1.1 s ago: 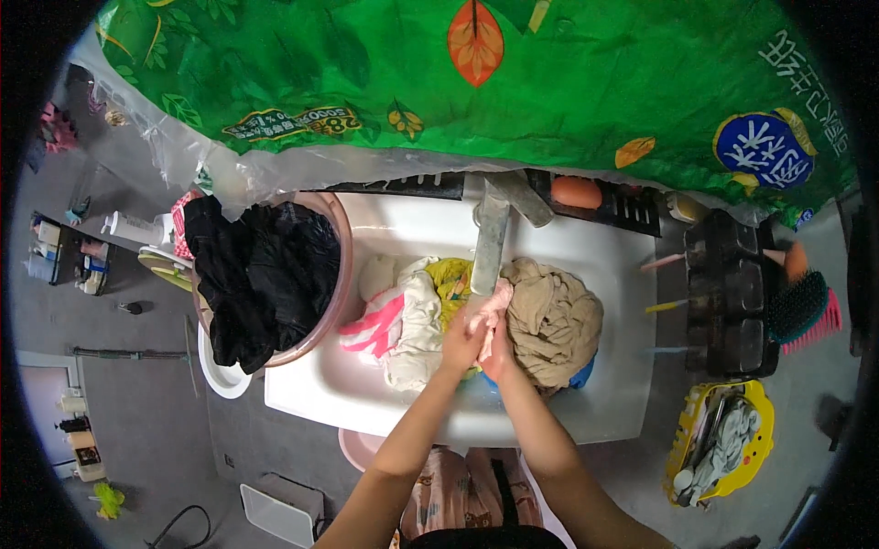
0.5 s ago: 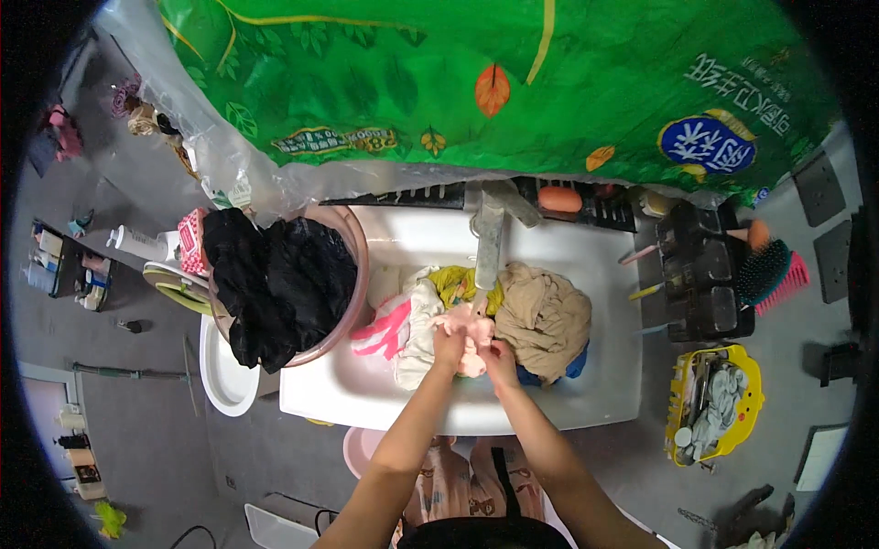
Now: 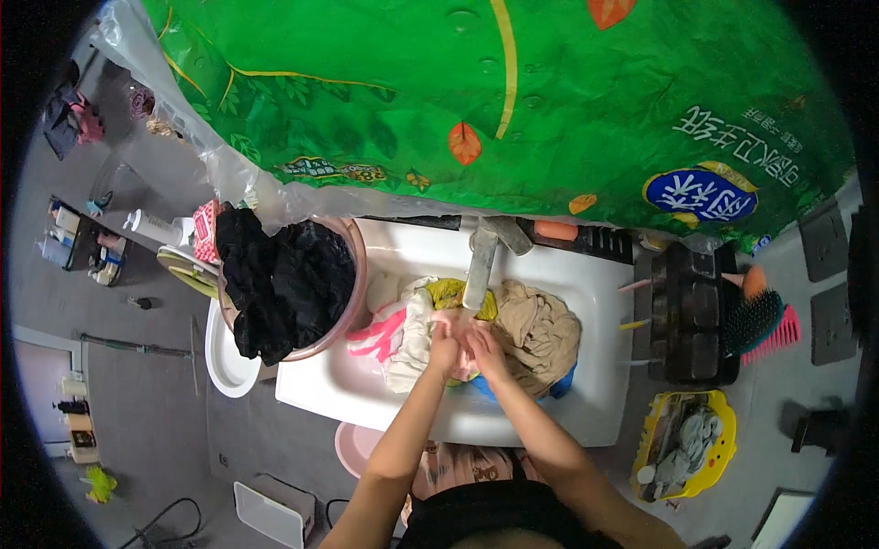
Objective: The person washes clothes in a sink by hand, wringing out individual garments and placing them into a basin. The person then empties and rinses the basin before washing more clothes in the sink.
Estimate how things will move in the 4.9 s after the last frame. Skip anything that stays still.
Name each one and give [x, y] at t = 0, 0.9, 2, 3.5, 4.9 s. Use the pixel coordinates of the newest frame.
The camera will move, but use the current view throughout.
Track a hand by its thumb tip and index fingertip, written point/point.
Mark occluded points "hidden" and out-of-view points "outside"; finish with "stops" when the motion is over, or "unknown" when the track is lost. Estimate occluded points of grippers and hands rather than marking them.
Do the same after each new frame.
left hand: [453, 337]/[453, 318] [447, 319]/[443, 327] [456, 319]/[451, 307] [440, 327]/[440, 315] [460, 332]/[452, 323]
right hand: [466, 336]/[470, 330] [483, 325]/[468, 333] [468, 321]/[453, 319] [490, 316]/[478, 318] [468, 319]/[448, 320]

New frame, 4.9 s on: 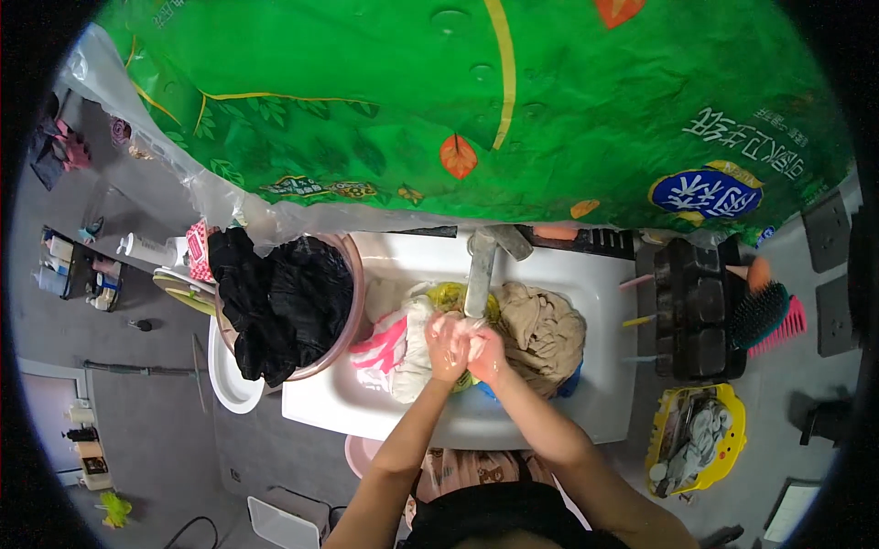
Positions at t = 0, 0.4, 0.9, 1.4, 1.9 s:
small pale pink garment: [467, 336] [471, 341] [479, 343] [469, 363] [477, 350]
left hand: [469, 337]/[460, 329] [481, 340]/[474, 344] [457, 351]/[455, 334] [462, 331]/[460, 328] [491, 354]/[477, 358]
right hand: [476, 324]/[456, 324] [468, 332]/[458, 329] [495, 320]/[485, 317] [474, 340]/[467, 337] [482, 322]/[469, 340]

